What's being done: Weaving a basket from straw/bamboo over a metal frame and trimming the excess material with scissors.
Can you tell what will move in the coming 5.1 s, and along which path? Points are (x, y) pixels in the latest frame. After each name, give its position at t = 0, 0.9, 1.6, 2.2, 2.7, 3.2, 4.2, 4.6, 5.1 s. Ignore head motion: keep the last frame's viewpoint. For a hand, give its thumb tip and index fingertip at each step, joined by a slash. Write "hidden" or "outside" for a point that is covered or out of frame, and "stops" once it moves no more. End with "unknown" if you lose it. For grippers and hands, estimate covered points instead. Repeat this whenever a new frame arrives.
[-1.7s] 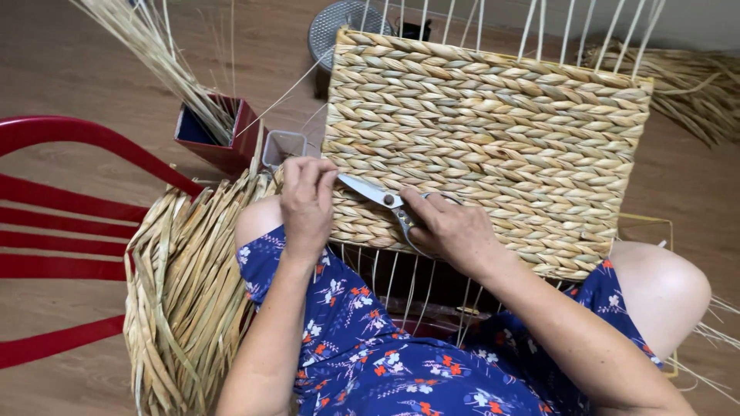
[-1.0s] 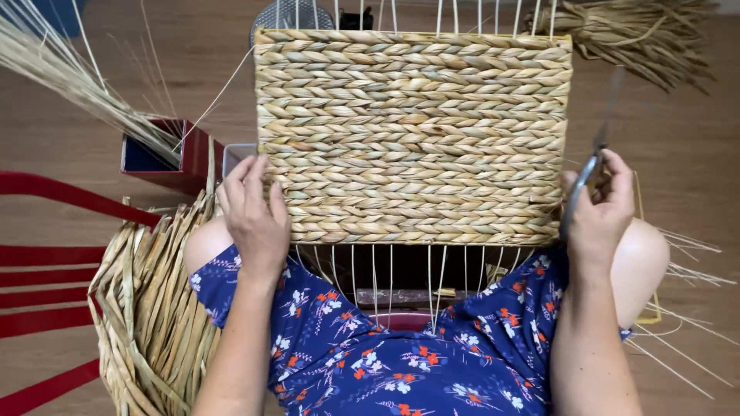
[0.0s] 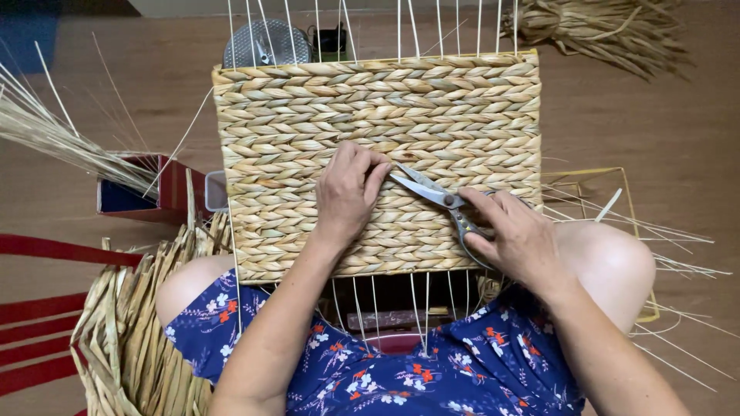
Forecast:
partly woven straw basket on yellow metal frame: (380, 166) (373, 164) (368, 161) (377, 162) (395, 159) (392, 163) (390, 167) (395, 161) (390, 174)
metal scissors with grey and yellow handles: (452, 201) (614, 217) (570, 262) (561, 258) (565, 259) (560, 264) (448, 178) (409, 153) (570, 120)
left hand: (388, 165)/(380, 162) (368, 176)/(368, 170) (515, 217)/(514, 212) (532, 211)/(528, 204) (533, 208)/(526, 202) (531, 200)/(527, 197) (334, 147)/(327, 133) (325, 123)/(317, 125) (234, 129)/(242, 134)
right hand: (468, 235)/(465, 190) (583, 250)/(625, 209) (576, 301)/(592, 256) (566, 295)/(576, 253) (568, 292)/(578, 256) (561, 296)/(571, 257) (463, 209)/(460, 164) (433, 186)/(418, 139) (544, 144)/(581, 118)

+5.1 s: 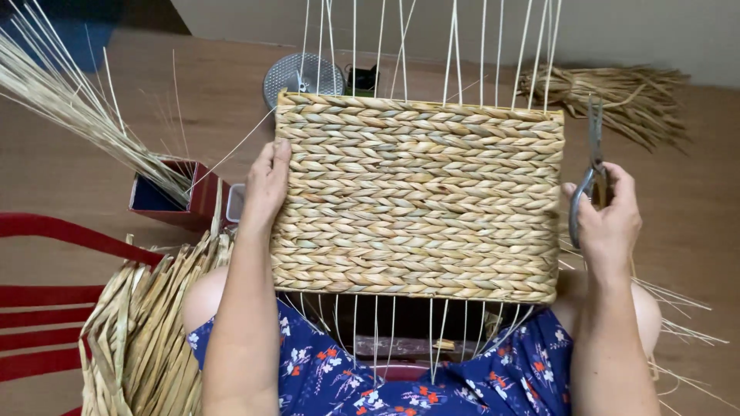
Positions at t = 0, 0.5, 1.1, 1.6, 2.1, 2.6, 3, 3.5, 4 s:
partly woven straw basket on yellow metal frame: (416, 199) (411, 176) (289, 99) (370, 124) (378, 209) (380, 210) (374, 214) (337, 191) (338, 154)
metal scissors with grey and yellow handles: (594, 168) (596, 163) (674, 198) (662, 197) (681, 206) (601, 187) (582, 158) (622, 168) (632, 212)
left hand: (284, 142)/(287, 147) (258, 140)/(281, 136) outside (360, 182)/(393, 168) (379, 321)/(391, 309) (348, 343)/(348, 333) (377, 324)/(358, 285) (250, 225)/(266, 252) (176, 284)/(222, 254)
right hand: (569, 187)/(605, 167) (575, 176)/(592, 158) (666, 203)/(651, 194) (658, 203)/(643, 194) (667, 212)/(662, 205) (586, 195)/(589, 181) (568, 168)/(572, 155) (607, 175)/(610, 163) (634, 219)/(616, 206)

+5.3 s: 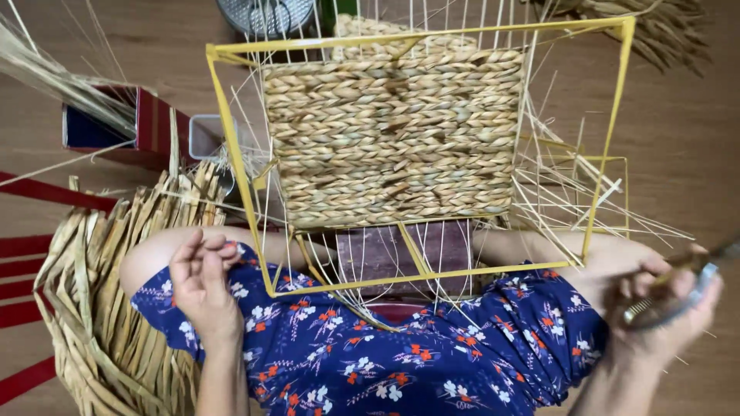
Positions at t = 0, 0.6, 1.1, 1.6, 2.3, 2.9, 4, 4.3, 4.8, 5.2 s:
partly woven straw basket on yellow metal frame: (393, 139) (385, 138) (385, 104) (400, 214) (409, 225) (420, 204) (428, 222) (419, 225) (413, 212) (409, 212)
metal scissors with grey and yellow handles: (694, 275) (594, 242) outside (713, 205) (678, 317) (681, 296) (699, 308) (689, 303) (680, 272) (673, 278)
left hand: (205, 253)/(197, 233) (281, 264)/(294, 237) outside (166, 214)/(215, 197) (214, 300)/(249, 301) (232, 286)/(261, 282) (306, 135)/(305, 109) (317, 125)/(312, 108) (303, 118)/(302, 122) (275, 116)/(288, 129)
right hand: (671, 273)/(682, 266) (571, 261)/(599, 241) outside unknown

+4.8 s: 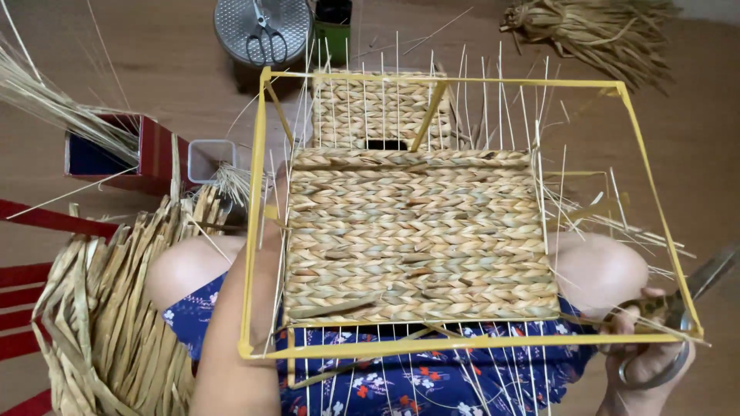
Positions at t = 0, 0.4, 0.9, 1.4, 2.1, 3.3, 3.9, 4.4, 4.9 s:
partly woven straw basket on yellow metal frame: (416, 237) (413, 238) (406, 221) (418, 225) (421, 223) (428, 222) stops
metal scissors with grey and yellow handles: (679, 305) (674, 313) (656, 303) (522, 390) (382, 325) (455, 348) (543, 323) (512, 335) (498, 334)
left hand: (305, 135)/(302, 138) (276, 133)/(288, 145) (222, 143)/(227, 139) (175, 274)/(198, 276) (337, 291)/(332, 278) (261, 268)/(259, 253) outside (445, 294)/(443, 279) (467, 292)/(457, 284)
right hand: (679, 341)/(641, 306) (663, 314)/(645, 293) (646, 280)/(632, 267) outside/(521, 365) (402, 368)/(388, 310) (477, 384)/(456, 333) (556, 367)/(571, 323) (525, 376)/(530, 327) (512, 371)/(520, 336)

